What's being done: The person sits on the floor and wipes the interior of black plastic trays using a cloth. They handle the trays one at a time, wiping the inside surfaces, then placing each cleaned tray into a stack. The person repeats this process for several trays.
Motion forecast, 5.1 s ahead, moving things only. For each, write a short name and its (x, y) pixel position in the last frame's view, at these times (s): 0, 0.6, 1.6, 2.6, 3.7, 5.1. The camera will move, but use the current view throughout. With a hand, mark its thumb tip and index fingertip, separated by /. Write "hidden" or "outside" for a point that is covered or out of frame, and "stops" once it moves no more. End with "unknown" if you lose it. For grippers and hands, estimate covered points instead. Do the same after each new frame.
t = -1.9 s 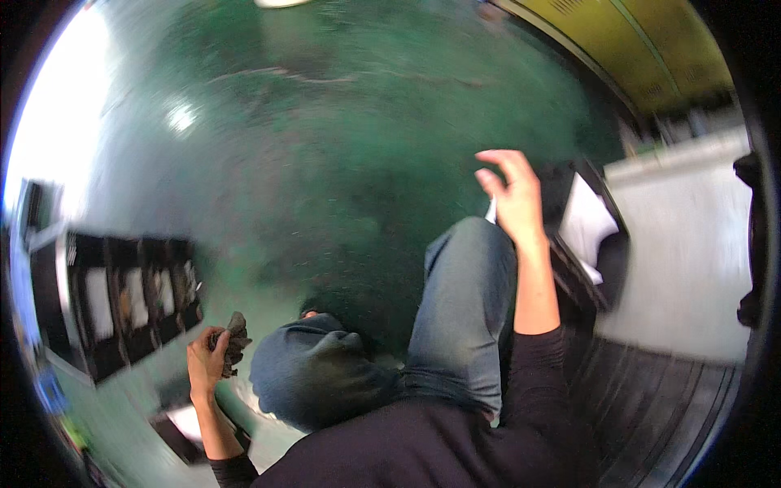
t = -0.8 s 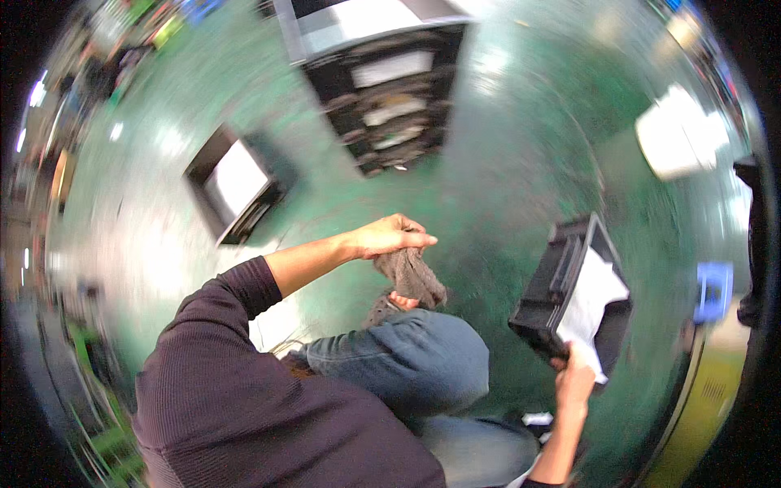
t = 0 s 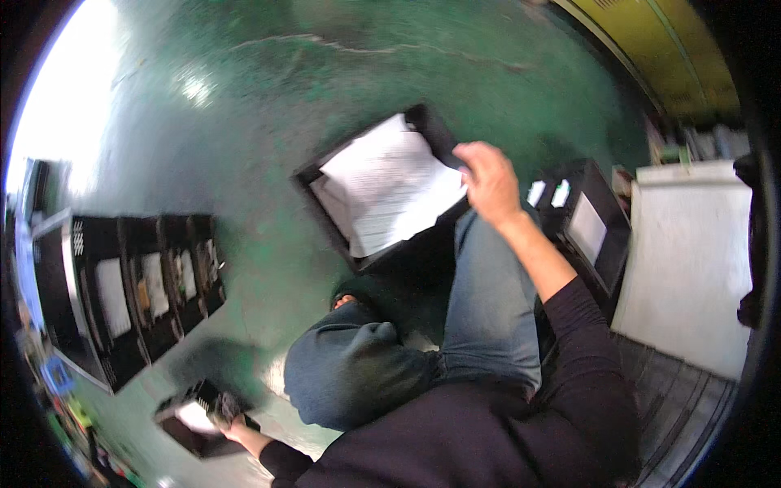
grey-brown cloth rag: (225, 409) (109, 434) (529, 234) (412, 319) (416, 321) (204, 280)
black plastic tray: (384, 185) (394, 183) (394, 183) (394, 183) (394, 183) (404, 189)
black plastic tray: (201, 420) hidden (606, 230) hidden (576, 241) (576, 241)
stacked black plastic trays: (583, 232) (578, 224) (504, 98) stops
bundle of white paper sheets: (388, 185) (408, 174) (408, 174) (388, 190) (520, 143) (576, 246)
left hand: (212, 405)/(212, 399) (86, 393)/(94, 389) (547, 226)/(538, 227) (439, 287)/(433, 292) (443, 289)/(434, 290) (164, 270)/(166, 251)
right hand: (471, 179)/(469, 159) (607, 288)/(599, 296) (590, 293)/(589, 293) (386, 184)/(375, 182) (588, 157)/(576, 142) (476, 157)/(472, 163)

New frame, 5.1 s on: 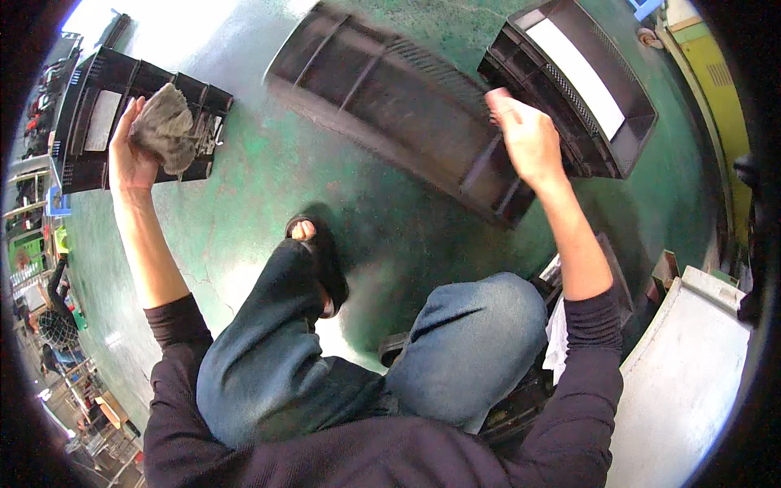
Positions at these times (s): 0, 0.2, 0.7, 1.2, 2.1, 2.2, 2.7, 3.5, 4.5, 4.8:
grey-brown cloth rag: (166, 128) (202, 98) (240, 93) (238, 97) outside outside (450, 184) (449, 137) (429, 164) (418, 148)
black plastic tray: (397, 116) (414, 144) (442, 157) (460, 175) (451, 170) (454, 188) (451, 191) (447, 152) (442, 147) (444, 146)
left hand: (135, 104)/(149, 94) (170, 84)/(182, 71) (214, 52)/(233, 41) (214, 73)/(231, 66) unknown
right hand: (494, 106)/(496, 123) (516, 137)/(499, 162) (502, 173)/(480, 192) (537, 194)/(507, 204) (495, 248)/(499, 236) (497, 259)/(501, 235) (480, 196)/(500, 169) (418, 114)/(428, 114) (424, 143)/(424, 138) (395, 146)/(392, 138)

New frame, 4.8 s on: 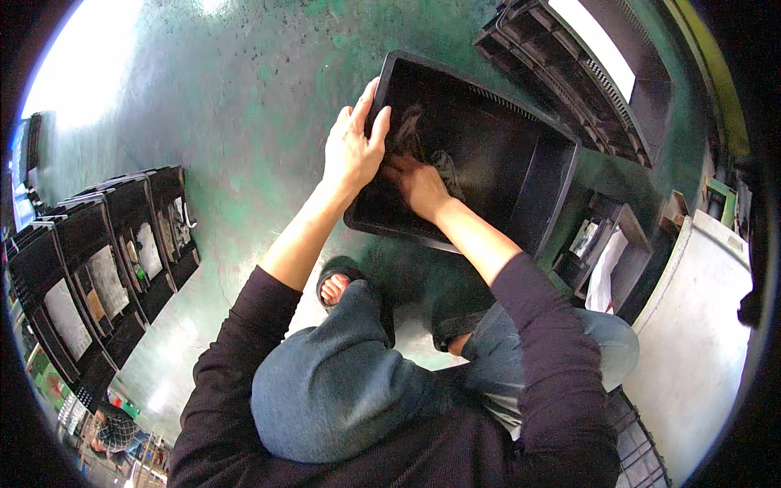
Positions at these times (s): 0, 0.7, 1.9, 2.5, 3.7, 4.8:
grey-brown cloth rag: (421, 152) (453, 172) (517, 117) (509, 253) (308, 310) (287, 284)
black plastic tray: (461, 156) (465, 163) (456, 164) (472, 170) stops
left hand: (385, 113)/(373, 83) (394, 116)/(382, 84) (394, 114)/(386, 101) (394, 107)/(384, 96) (278, 282)/(295, 264) (252, 242)/(274, 222)
right hand: (394, 157)/(386, 147) (443, 195)/(442, 176) (538, 102)/(549, 100) (490, 264)/(497, 266) (588, 56)/(588, 39) (583, 289)/(599, 275)

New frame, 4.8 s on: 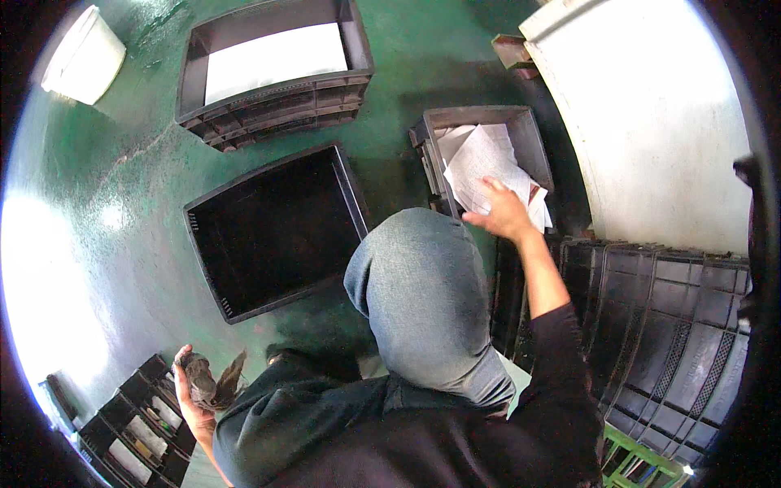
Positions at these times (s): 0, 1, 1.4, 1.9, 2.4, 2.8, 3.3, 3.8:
grey-brown cloth rag: (212, 379) (201, 375) (214, 376) (230, 393) (217, 408) (209, 449) (187, 477) (187, 474)
black plastic tray: (278, 232) (278, 232) (278, 232) (278, 232) (266, 231) (71, 318) hidden hidden
single white paper sheet: (486, 165) (457, 92) (308, 210) (289, 227) (273, 229) (75, 297) hidden hidden
left hand: (174, 364)/(186, 350) (175, 355)/(186, 338) (192, 357)/(205, 343) (209, 373)/(222, 362) (196, 384)/(211, 371) (173, 440)/(186, 417) (169, 478)/outside (166, 475)/(171, 483)
right hand: (471, 210)/(480, 182) (447, 57)/(449, 49) (242, 230)/(255, 222) (281, 251)/(279, 203) (336, 186)/(350, 170) (114, 233)/(122, 203) unknown

